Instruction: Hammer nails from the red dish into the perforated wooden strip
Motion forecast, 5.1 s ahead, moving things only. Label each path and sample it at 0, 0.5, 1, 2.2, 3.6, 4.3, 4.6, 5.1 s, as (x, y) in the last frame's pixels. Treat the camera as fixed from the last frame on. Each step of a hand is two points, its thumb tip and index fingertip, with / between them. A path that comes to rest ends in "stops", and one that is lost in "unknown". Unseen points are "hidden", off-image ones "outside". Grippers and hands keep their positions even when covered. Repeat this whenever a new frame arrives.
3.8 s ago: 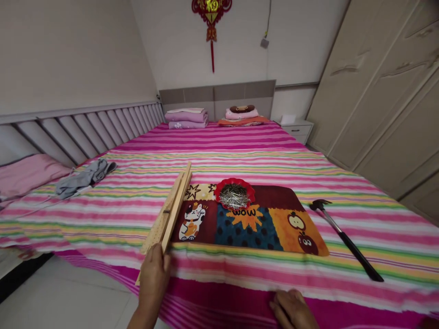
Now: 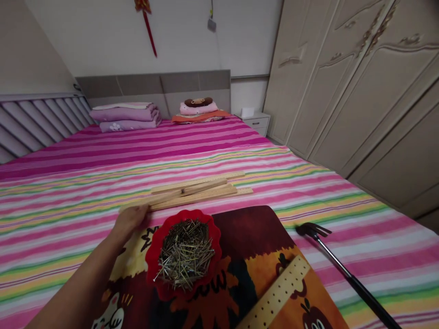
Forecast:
perforated wooden strip: (248, 324) (248, 324) outside outside outside outside outside outside
bundle of wooden strips: (189, 193) (181, 201) stops

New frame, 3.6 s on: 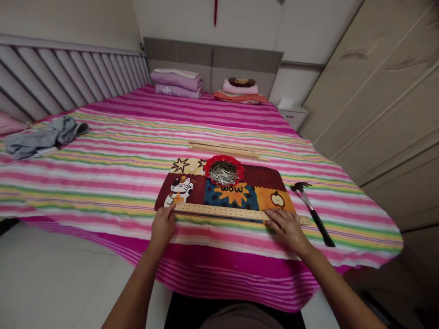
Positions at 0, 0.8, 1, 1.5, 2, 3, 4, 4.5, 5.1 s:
perforated wooden strip: (237, 214) (230, 212) (231, 211) (233, 212) (234, 210) (247, 209) hidden hidden (209, 207)
claw hammer with black handle: (312, 211) (312, 211) (312, 211) (312, 211) (312, 211) (315, 209) (318, 232) (298, 227) (311, 245)
right hand: (266, 218)/(261, 211) (273, 218)/(269, 209) (272, 218)/(268, 209) (271, 219)/(267, 211) (271, 215)/(267, 207) (320, 205)/(316, 204) (322, 225)/(317, 225) (298, 221)/(296, 223) (315, 237)/(313, 242)

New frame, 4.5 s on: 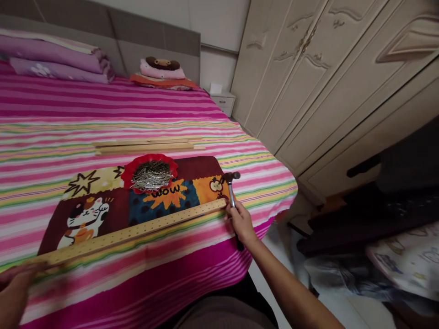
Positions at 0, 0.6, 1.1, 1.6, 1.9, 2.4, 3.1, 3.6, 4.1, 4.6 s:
claw hammer with black handle: (235, 209) (249, 220) (255, 222) (251, 221) (255, 220) (243, 214) (254, 221) (256, 223) stops
right hand: (229, 207)/(228, 210) (244, 216)/(244, 220) (251, 221)/(251, 228) (249, 221)/(249, 230) (253, 218)/(250, 221) (245, 219)/(237, 203) (253, 217)/(249, 214) (255, 219)/(252, 216) stops

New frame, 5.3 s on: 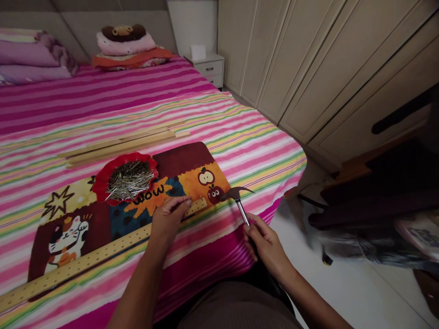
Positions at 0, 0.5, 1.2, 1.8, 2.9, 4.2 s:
claw hammer with black handle: (248, 227) (249, 227) (226, 222) (234, 216) (248, 225) (245, 227)
left hand: (191, 201)/(190, 198) (195, 200)/(193, 199) (195, 202)/(195, 208) (191, 205)/(193, 203) (128, 183)/(130, 186) (187, 205)/(186, 204)
right hand: (244, 224)/(241, 215) (245, 225)/(241, 216) (227, 228)/(216, 207) (233, 220)/(224, 200) (248, 228)/(241, 210) (243, 229)/(237, 213)

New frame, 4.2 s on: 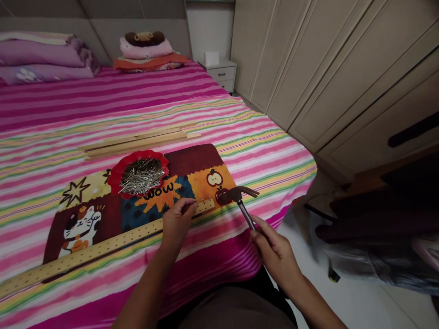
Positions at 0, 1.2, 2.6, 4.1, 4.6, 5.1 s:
claw hammer with black handle: (254, 230) (231, 224) (246, 230) (245, 235) (253, 234) (252, 233)
left hand: (197, 203)/(195, 203) (194, 206)/(196, 207) (127, 187)/(129, 190) (155, 225)/(149, 231) (178, 216)/(173, 219) (182, 207)/(180, 210)
right hand: (253, 231)/(247, 215) (231, 227)/(223, 209) (245, 233)/(241, 216) (245, 238)/(240, 219) (251, 237)/(245, 219) (251, 236)/(244, 219)

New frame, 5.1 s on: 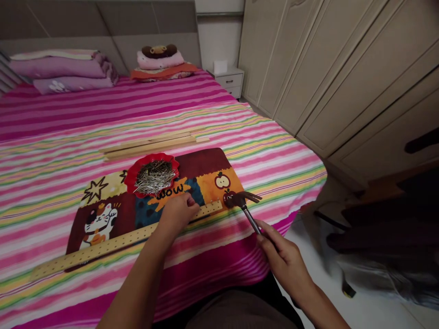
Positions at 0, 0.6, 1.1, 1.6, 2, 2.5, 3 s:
claw hammer with black handle: (260, 234) (258, 235) (235, 228) (225, 227) (241, 230) (249, 237) (251, 240)
left hand: (193, 207)/(191, 209) (200, 207)/(200, 209) (199, 208)/(199, 211) (198, 209)/(197, 215) (194, 211)/(197, 207) (155, 189)/(154, 197) (152, 189)/(151, 195)
right hand: (259, 236)/(253, 220) (258, 237)/(251, 220) (236, 232)/(225, 214) (227, 232)/(216, 213) (241, 233)/(234, 213) (249, 240)/(243, 222) (251, 243)/(244, 224)

